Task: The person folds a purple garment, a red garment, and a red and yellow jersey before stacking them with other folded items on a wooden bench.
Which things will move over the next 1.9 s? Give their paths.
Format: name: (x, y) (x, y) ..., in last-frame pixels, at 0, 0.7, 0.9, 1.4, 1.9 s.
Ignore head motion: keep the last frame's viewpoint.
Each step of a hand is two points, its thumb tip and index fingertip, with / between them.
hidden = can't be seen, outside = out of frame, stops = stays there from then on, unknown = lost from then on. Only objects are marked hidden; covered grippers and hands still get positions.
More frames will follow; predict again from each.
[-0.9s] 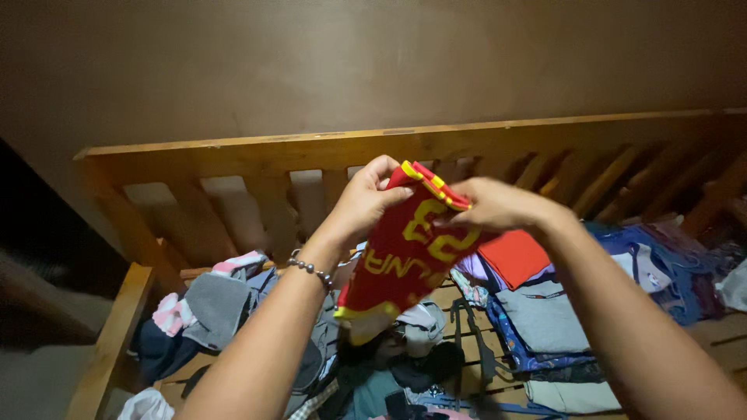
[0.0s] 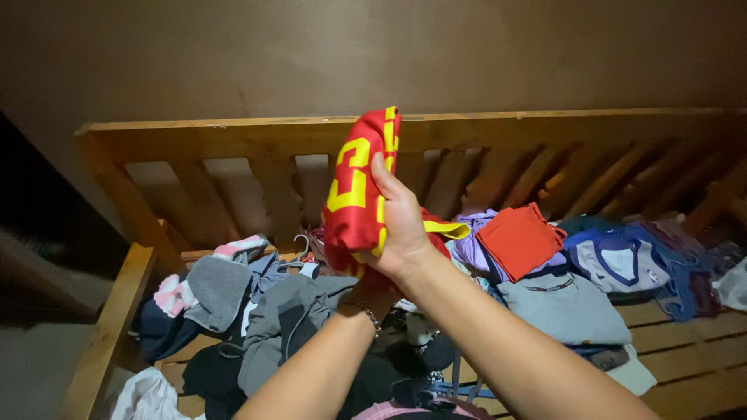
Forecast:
red and yellow jersey: (362, 198) (384, 217) (385, 223) (463, 231) (507, 260)
left hand: (388, 218)/(401, 219) (375, 193)/(388, 187) (380, 190)/(389, 182) (413, 191)/(375, 158) (479, 276)/(480, 249)
right hand: (383, 153)/(348, 164) (434, 187)/(430, 166) (434, 205)/(444, 179) (502, 218)/(456, 200) (585, 262)/(526, 226)

